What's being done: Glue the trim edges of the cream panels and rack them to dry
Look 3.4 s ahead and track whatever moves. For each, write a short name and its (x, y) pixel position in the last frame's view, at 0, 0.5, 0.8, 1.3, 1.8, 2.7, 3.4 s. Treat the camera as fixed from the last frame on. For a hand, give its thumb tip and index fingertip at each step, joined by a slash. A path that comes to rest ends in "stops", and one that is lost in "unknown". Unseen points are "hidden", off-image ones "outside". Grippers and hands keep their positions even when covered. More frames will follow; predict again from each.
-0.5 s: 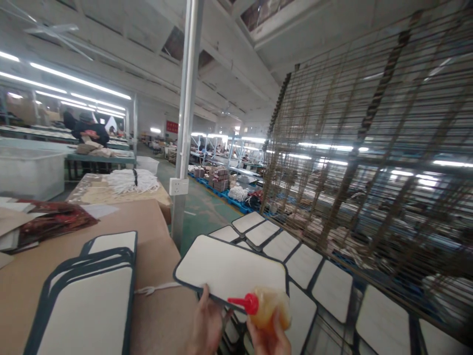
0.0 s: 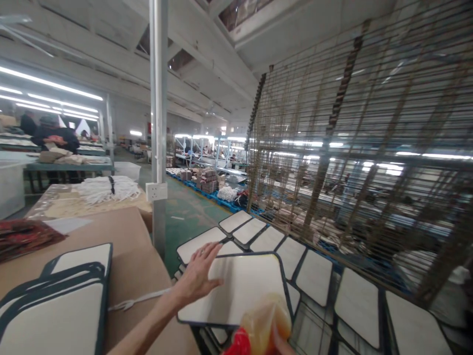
glue squeeze bottle with red nozzle: (285, 322) (339, 344) (351, 299) (348, 307) (354, 309) (350, 318) (328, 315)
cream panel with dark trim: (235, 290) (214, 316) (207, 334) (199, 336) (203, 327) (208, 315) (210, 316)
left hand: (218, 282)/(220, 251) (214, 284)/(220, 274) (210, 300)/(219, 295) (201, 293)/(216, 280) (200, 292)/(216, 280) (202, 288)/(216, 276) (204, 289)/(214, 277)

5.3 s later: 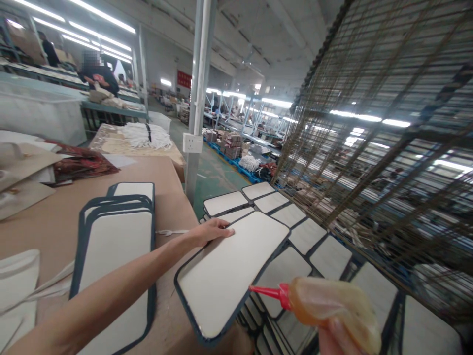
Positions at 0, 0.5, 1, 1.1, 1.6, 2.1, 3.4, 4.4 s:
glue squeeze bottle with red nozzle: hidden hidden (332, 273) (324, 262) (359, 292) (351, 325) outside outside
cream panel with dark trim: (233, 268) (234, 259) (236, 266) (242, 268) (245, 269) (244, 276) (257, 265) (314, 309)
left hand: (238, 233)/(237, 236) (239, 228)/(235, 230) (242, 234)/(240, 233) (247, 240)/(245, 237) (250, 240)/(246, 240) (252, 242)/(248, 237) (258, 238)/(253, 234) (305, 294)/(309, 277)

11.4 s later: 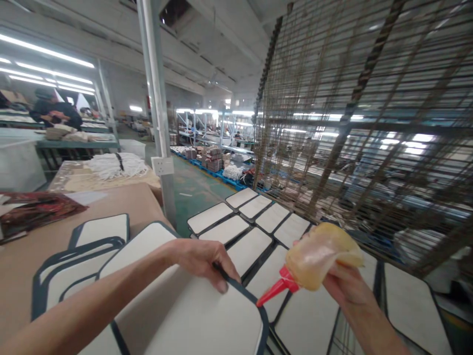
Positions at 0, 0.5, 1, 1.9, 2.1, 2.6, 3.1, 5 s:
glue squeeze bottle with red nozzle: (319, 256) (331, 259) (322, 265) (320, 281) (323, 282) (317, 274) (311, 266) (290, 286)
cream panel with dark trim: (188, 320) (194, 324) (179, 329) (162, 331) (161, 327) (174, 308) (198, 298) (184, 328)
left hand: (233, 297)/(245, 293) (236, 287)/(244, 288) (223, 281)/(224, 284) (209, 263)/(215, 268) (206, 259)/(216, 261) (198, 246)/(208, 241) (196, 247)/(198, 243) (195, 251)/(192, 256)
right hand: (327, 259)/(313, 236) (335, 262)/(329, 235) (325, 268)/(324, 244) (313, 285)/(314, 250) (315, 287)/(317, 260) unknown

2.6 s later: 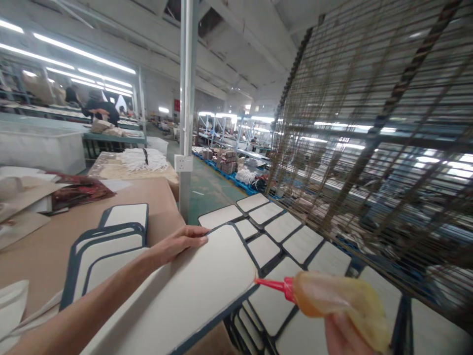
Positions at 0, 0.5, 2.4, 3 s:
glue squeeze bottle with red nozzle: (329, 291) (323, 281) (298, 298) (306, 314)
cream panel with dark trim: (183, 296) (205, 292) (188, 317) (197, 303)
left hand: (210, 241)/(219, 238) (208, 242)/(209, 239) (205, 246)/(202, 251) (207, 234)/(208, 240)

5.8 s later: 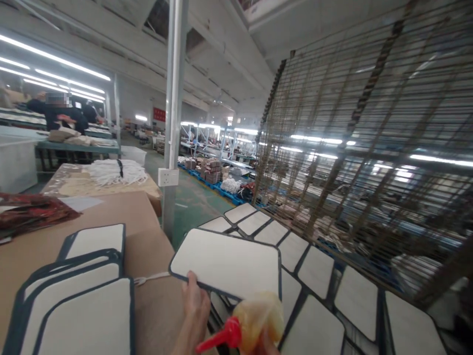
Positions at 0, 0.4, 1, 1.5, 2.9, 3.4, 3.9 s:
glue squeeze bottle with red nozzle: hidden (280, 318) (337, 335) (338, 286) (345, 307) (335, 302) hidden
cream panel with dark trim: (228, 264) (248, 281) (205, 309) (192, 337) (184, 314) (192, 310) (202, 306)
left hand: (192, 272)/(192, 262) (177, 288)/(168, 272) (217, 272)/(222, 261) (211, 283)/(222, 285) (196, 269)/(206, 260) (194, 272)/(200, 259) (198, 276)/(203, 264)

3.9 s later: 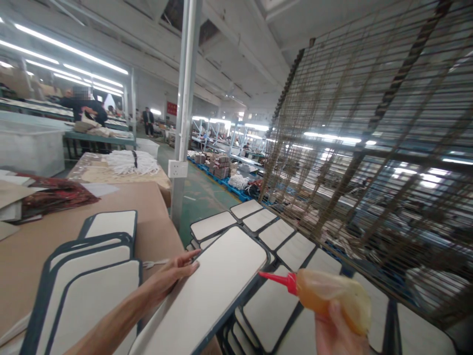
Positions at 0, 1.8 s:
cream panel with dark trim: (203, 293) (195, 303)
left hand: (201, 265)/(206, 254) (198, 260)/(198, 259)

